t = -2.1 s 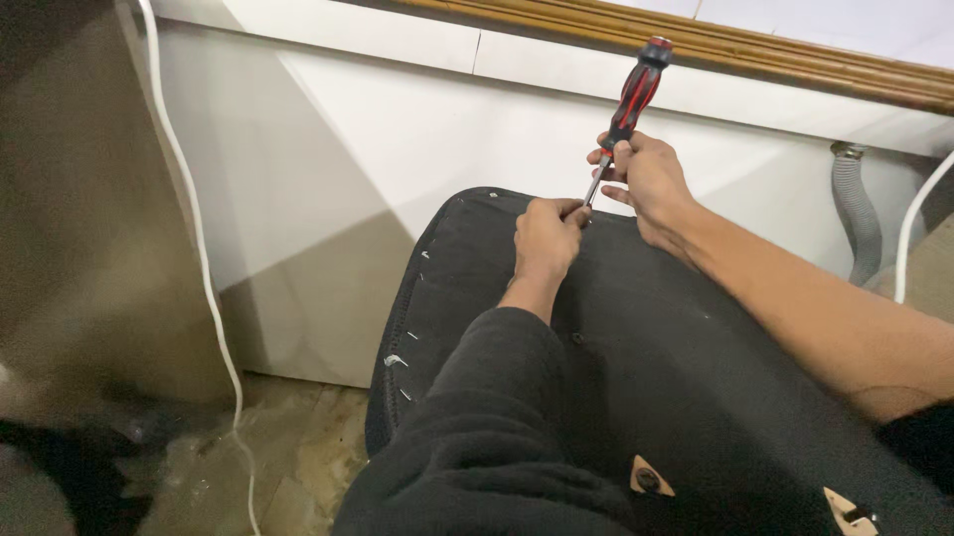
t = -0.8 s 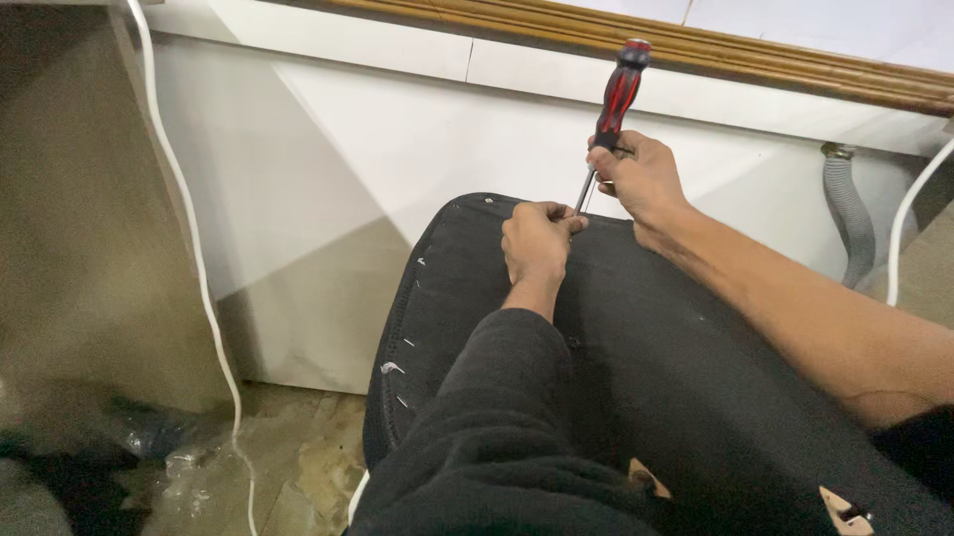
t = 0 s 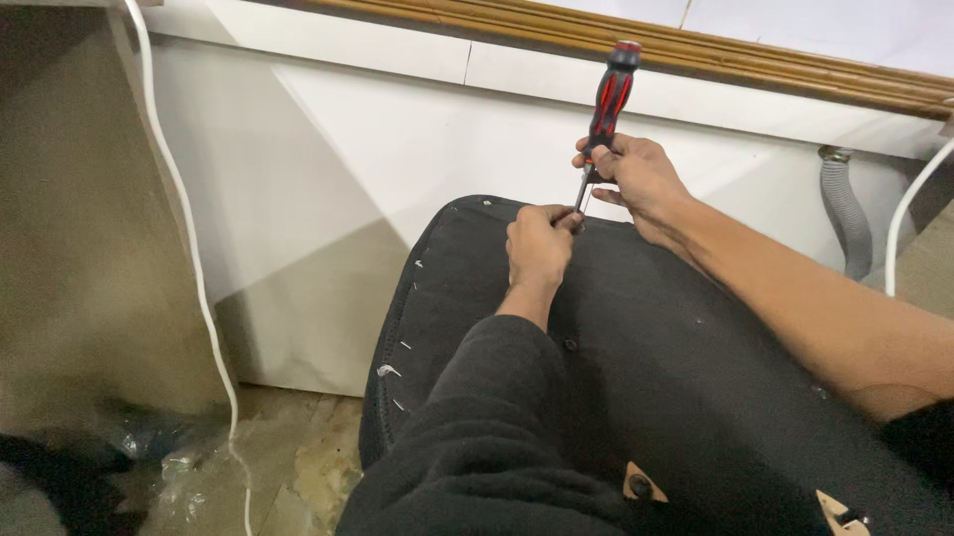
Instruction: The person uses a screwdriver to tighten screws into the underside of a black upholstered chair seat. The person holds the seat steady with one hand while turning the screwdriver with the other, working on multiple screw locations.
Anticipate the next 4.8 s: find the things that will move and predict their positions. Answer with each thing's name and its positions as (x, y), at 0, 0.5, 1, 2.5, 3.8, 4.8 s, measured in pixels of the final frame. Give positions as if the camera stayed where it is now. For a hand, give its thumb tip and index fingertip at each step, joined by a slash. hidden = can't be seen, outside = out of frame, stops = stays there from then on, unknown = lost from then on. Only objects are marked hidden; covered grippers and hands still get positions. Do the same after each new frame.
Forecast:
red and black screwdriver: (604, 122) (603, 120) (602, 119) (538, 165) (596, 197) (529, 185)
left hand: (577, 215)/(576, 214) (580, 219)/(571, 216) (585, 222)/(572, 219) (568, 211)/(573, 209) (599, 219)/(608, 233) (544, 222)/(555, 222)
right hand: (593, 152)/(578, 152) (597, 148)/(582, 151) (595, 143)/(588, 146) (654, 234)/(640, 234) (573, 244)/(568, 243) (573, 239)/(568, 240)

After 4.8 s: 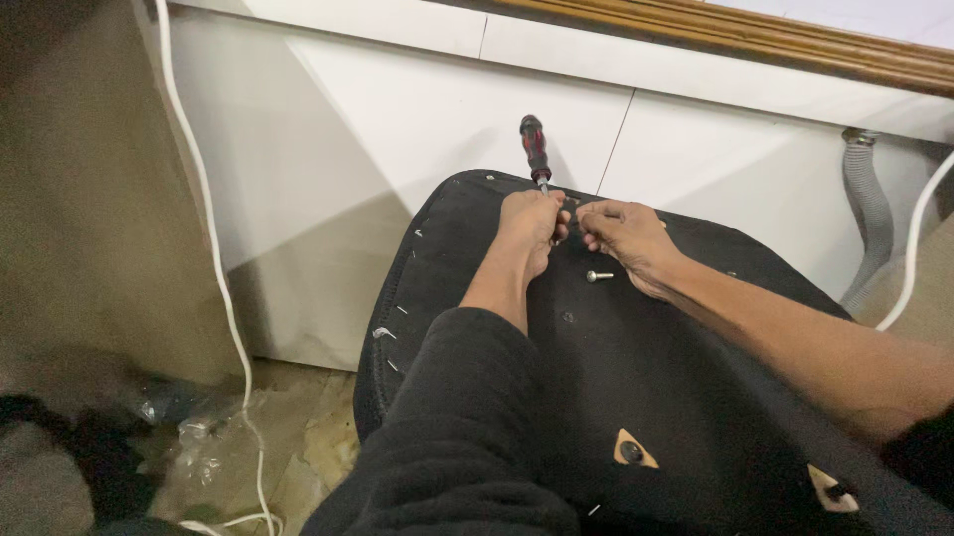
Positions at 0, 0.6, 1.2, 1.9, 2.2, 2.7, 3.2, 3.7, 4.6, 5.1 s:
red and black screwdriver: (538, 162) (538, 162) (545, 165) (547, 166) (546, 164) (548, 164) (545, 161) (540, 159) (575, 125) (584, 134)
left hand: (553, 200)/(564, 200) (549, 197)/(558, 210) (555, 201)/(564, 214) (559, 204)/(566, 216) (557, 201)/(563, 215) (558, 199)/(565, 215) (556, 197)/(563, 211) (552, 193)/(559, 212) (567, 183)/(582, 189) (589, 189)/(605, 198)
right hand: (582, 219)/(576, 220) (572, 228)/(564, 213) (569, 223)/(568, 221) (575, 234)/(581, 227) (573, 232)/(579, 232) (576, 232)/(580, 232) (569, 232)/(572, 221) (568, 226)/(561, 222) (573, 202)/(560, 209) (582, 209)/(568, 210)

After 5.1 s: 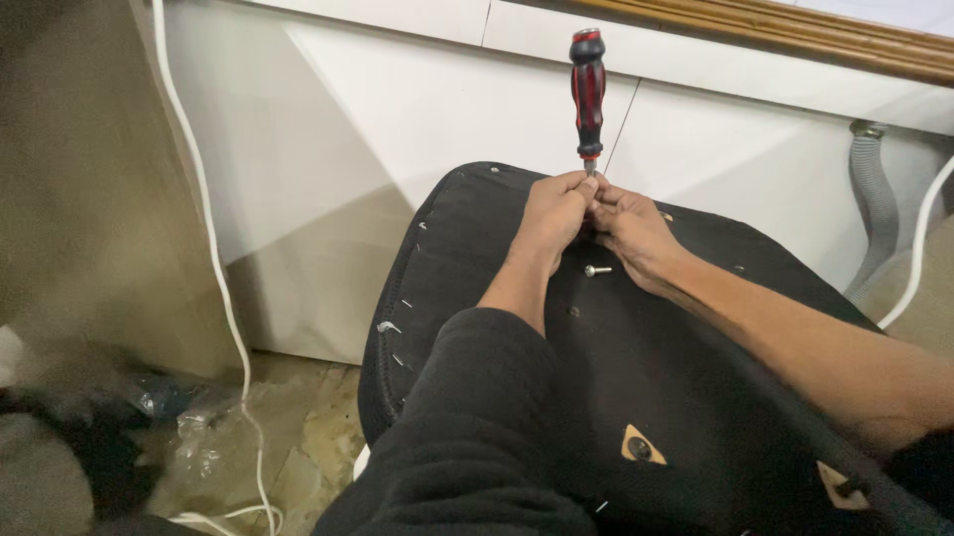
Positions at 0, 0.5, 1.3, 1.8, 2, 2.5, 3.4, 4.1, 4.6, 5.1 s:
red and black screwdriver: (589, 124) (643, 128) (630, 112) (605, 110) (602, 108) (625, 118) (622, 117) (613, 112) (620, 117) (608, 113)
left hand: (594, 180)/(610, 190) (567, 212)/(572, 204) (580, 210)/(576, 198) (581, 203)/(573, 203) (585, 203)/(577, 198) (574, 209)/(581, 195) (579, 202)/(578, 195) (585, 203)/(576, 205) (580, 202)/(579, 196) (575, 201)/(577, 187)
right hand: (587, 200)/(573, 201) (605, 186)/(598, 187) (588, 180)/(584, 179) (584, 163)/(578, 166) (578, 163)/(578, 168) (588, 168)/(590, 176) (582, 165)/(587, 173) stops

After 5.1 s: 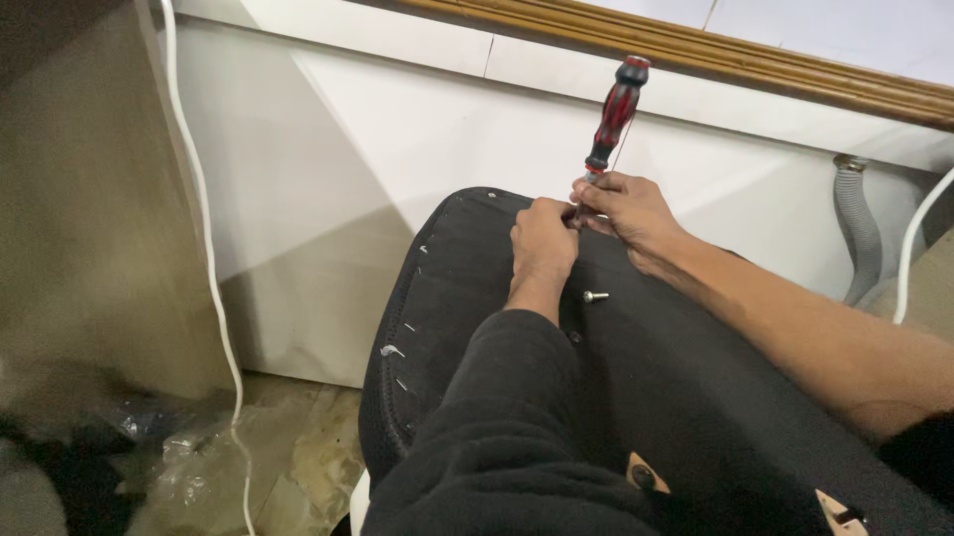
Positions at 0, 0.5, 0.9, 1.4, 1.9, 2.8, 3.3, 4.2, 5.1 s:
right hand: (582, 187)/(580, 197) (587, 190)/(578, 191) (587, 188)/(578, 188) (583, 189)/(580, 188) (583, 186)/(579, 190) (582, 167)/(587, 163) (595, 160)/(577, 166) (583, 163)/(593, 164) (584, 167)/(582, 164)

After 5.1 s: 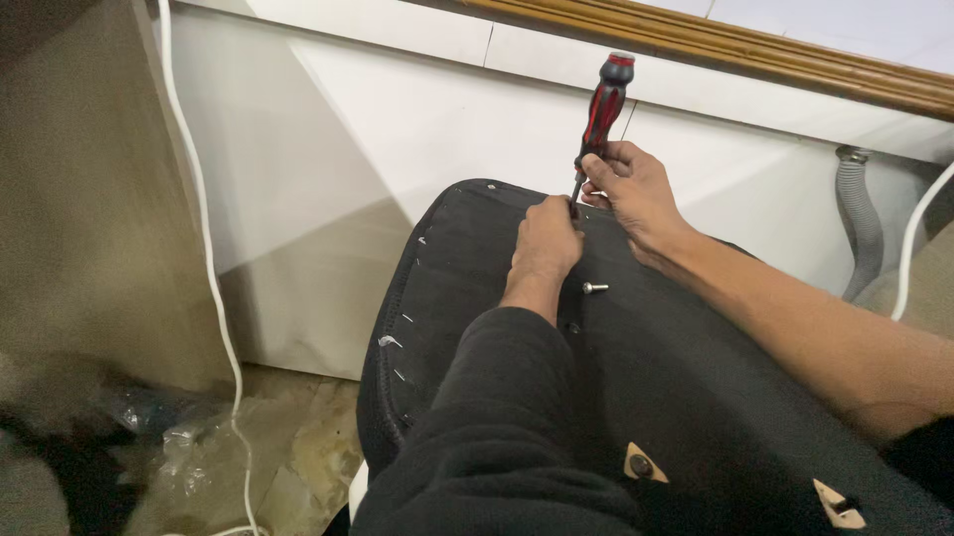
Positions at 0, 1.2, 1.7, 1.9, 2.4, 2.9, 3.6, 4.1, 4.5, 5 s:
red and black screwdriver: (595, 137) (613, 138) (609, 137) (604, 137) (612, 139) (611, 139) (625, 142) (712, 210) (727, 272) (753, 259)
left hand: (579, 233)/(573, 216) (572, 221)/(576, 211) (578, 218)/(577, 211) (576, 218)/(575, 217) (579, 221)/(577, 216) (578, 224)/(578, 219) (579, 232)/(573, 215) (603, 223)/(610, 225) (631, 307)/(604, 265) (602, 270)/(591, 262)
right hand: (585, 159)/(582, 156) (590, 154)/(592, 153) (592, 146)/(591, 144) (589, 147)/(582, 139) (598, 151)/(594, 146) (596, 150)/(590, 150) (610, 150)/(598, 155) (717, 198)/(703, 208) (741, 262)/(725, 266) (763, 252)/(740, 264)

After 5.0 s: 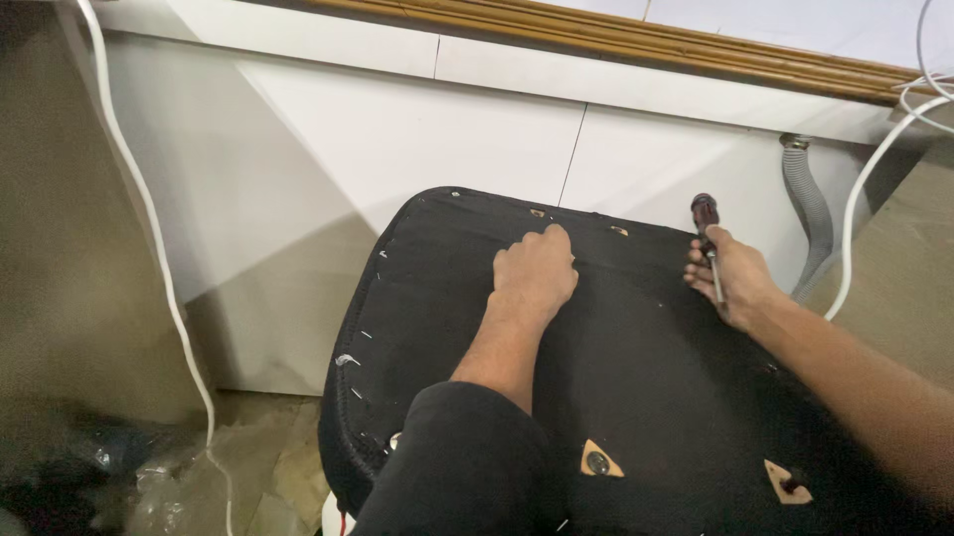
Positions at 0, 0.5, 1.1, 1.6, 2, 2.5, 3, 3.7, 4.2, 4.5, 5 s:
red and black screwdriver: (710, 243) (783, 289) (746, 274) (748, 236) (723, 240) (726, 229) (723, 215) (712, 184) (701, 181) (716, 184) (722, 180)
black upholstered chair seat: (599, 366) (593, 365) (565, 380) stops
left hand: (567, 266)/(556, 258) (563, 266)/(551, 262) (595, 245)/(605, 242) (605, 238)/(609, 232) (616, 243)/(631, 248) (630, 247)/(633, 246) (643, 267)/(643, 252) (649, 259)/(633, 262) (647, 270)/(640, 267) (646, 271)/(640, 265) (651, 275)/(647, 262)
right hand: (718, 236)/(697, 249) (781, 281)/(780, 305) (739, 265)/(733, 286) (764, 230)/(731, 241) (730, 241)/(711, 248) (718, 238)/(710, 242) (718, 225)/(704, 231) (690, 207)/(686, 215) (681, 206)/(676, 213) (703, 182)/(700, 188) (711, 193)/(705, 189)

